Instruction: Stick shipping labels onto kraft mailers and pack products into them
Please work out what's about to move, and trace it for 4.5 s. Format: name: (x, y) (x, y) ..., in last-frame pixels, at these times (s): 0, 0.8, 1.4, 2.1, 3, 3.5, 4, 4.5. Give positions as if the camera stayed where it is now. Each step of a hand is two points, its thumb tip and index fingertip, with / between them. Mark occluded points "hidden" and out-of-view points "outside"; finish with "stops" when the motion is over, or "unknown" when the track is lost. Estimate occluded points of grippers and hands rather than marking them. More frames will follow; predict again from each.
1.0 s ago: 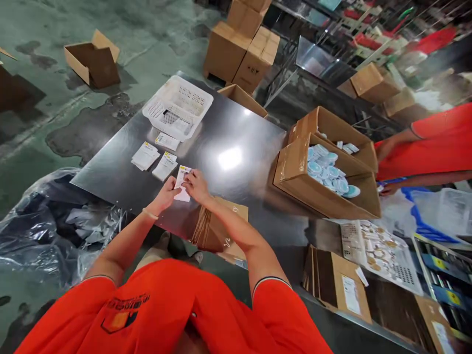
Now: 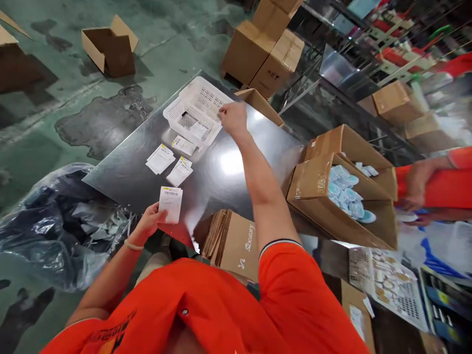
folded strip of shipping labels: (170, 205) (191, 256) (211, 272) (231, 290) (232, 302) (204, 293) (212, 276) (209, 269)
white shipping label: hidden hidden hidden hidden hidden (275, 244) (238, 237) (279, 264)
left hand: (171, 210)/(170, 204) (173, 260)/(174, 264) (213, 290)/(197, 273) (228, 280)/(222, 276) (243, 312)/(236, 302) (206, 298)/(197, 295) (212, 281)/(221, 254) (205, 270)/(212, 241)
right hand: (219, 104)/(216, 121) (201, 250)/(204, 251) (223, 278)/(224, 264) (243, 318)/(229, 290) (235, 286)/(228, 282) (264, 254)/(256, 245) (226, 251)/(225, 240) (254, 229)/(258, 221)

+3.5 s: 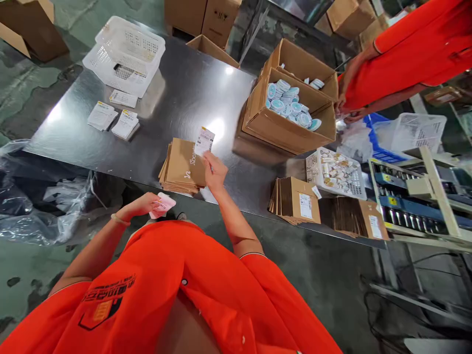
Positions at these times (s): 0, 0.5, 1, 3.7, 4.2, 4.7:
folded strip of shipping labels: (162, 205) (172, 195) (172, 194) (156, 199) (182, 197) (179, 200)
white shipping label: (204, 142) (188, 160) (231, 173) stops
left hand: (164, 207)/(156, 207) (170, 197)/(178, 180) (167, 194)/(171, 173) (173, 218)/(166, 211) (188, 210)/(186, 204) unknown
right hand: (202, 157)/(199, 156) (183, 176)/(182, 170) (205, 153)/(211, 148) (165, 214)/(168, 216) (194, 154)/(196, 155) (180, 154)/(188, 140)

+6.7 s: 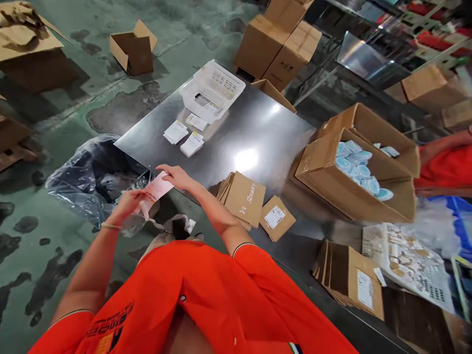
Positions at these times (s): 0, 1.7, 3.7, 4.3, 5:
folded strip of shipping labels: (150, 204) (188, 210) (228, 231) (205, 237) (213, 233)
kraft mailer: (246, 199) (246, 199) (271, 201) (277, 217) (277, 217)
white label slip: (160, 185) (196, 161) stops
left hand: (149, 194)/(147, 198) (167, 183)/(170, 183) (235, 226)/(230, 219) (191, 212)/(184, 213) (223, 235)/(210, 214)
right hand: (162, 179)/(158, 173) (188, 212)/(191, 208) (284, 212)/(281, 210) (209, 237)/(210, 229) (215, 230)/(216, 222)

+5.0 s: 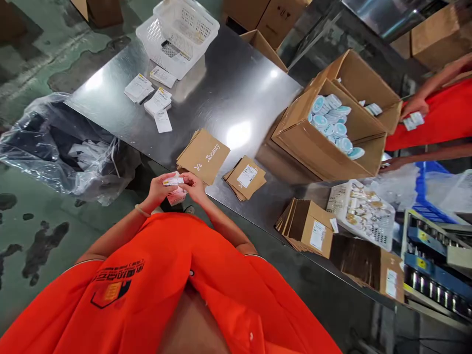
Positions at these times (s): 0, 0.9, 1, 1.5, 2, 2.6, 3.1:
folded strip of shipping labels: (175, 189) (165, 187) (167, 190) (159, 192) (168, 190) (179, 185) (187, 193)
kraft mailer: (204, 156) (204, 156) (204, 156) (204, 156) (204, 156) (203, 155) (247, 169)
white shipping label: hidden hidden hidden (223, 144) (208, 153) (206, 154) (248, 167)
left hand: (181, 188)/(175, 172) (171, 196)/(167, 196) (168, 201)/(167, 199) (153, 199)/(152, 180) (162, 191)/(174, 170) (174, 183)/(180, 161) (187, 192)/(185, 171)
right hand: (176, 185)/(178, 179) (160, 188)/(160, 191) (168, 179)/(171, 187) (219, 151)/(217, 149) (198, 161)/(196, 156) (211, 148)/(223, 146) (254, 176)/(252, 177)

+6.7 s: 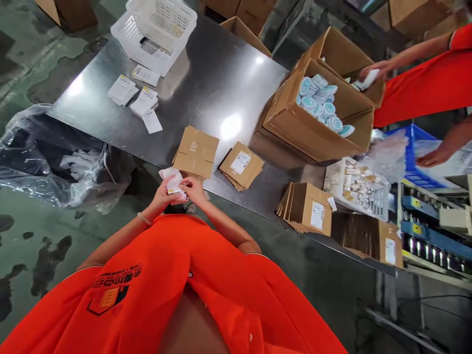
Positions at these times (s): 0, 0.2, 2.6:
folded strip of shipping labels: (173, 185) (178, 186) (177, 193)

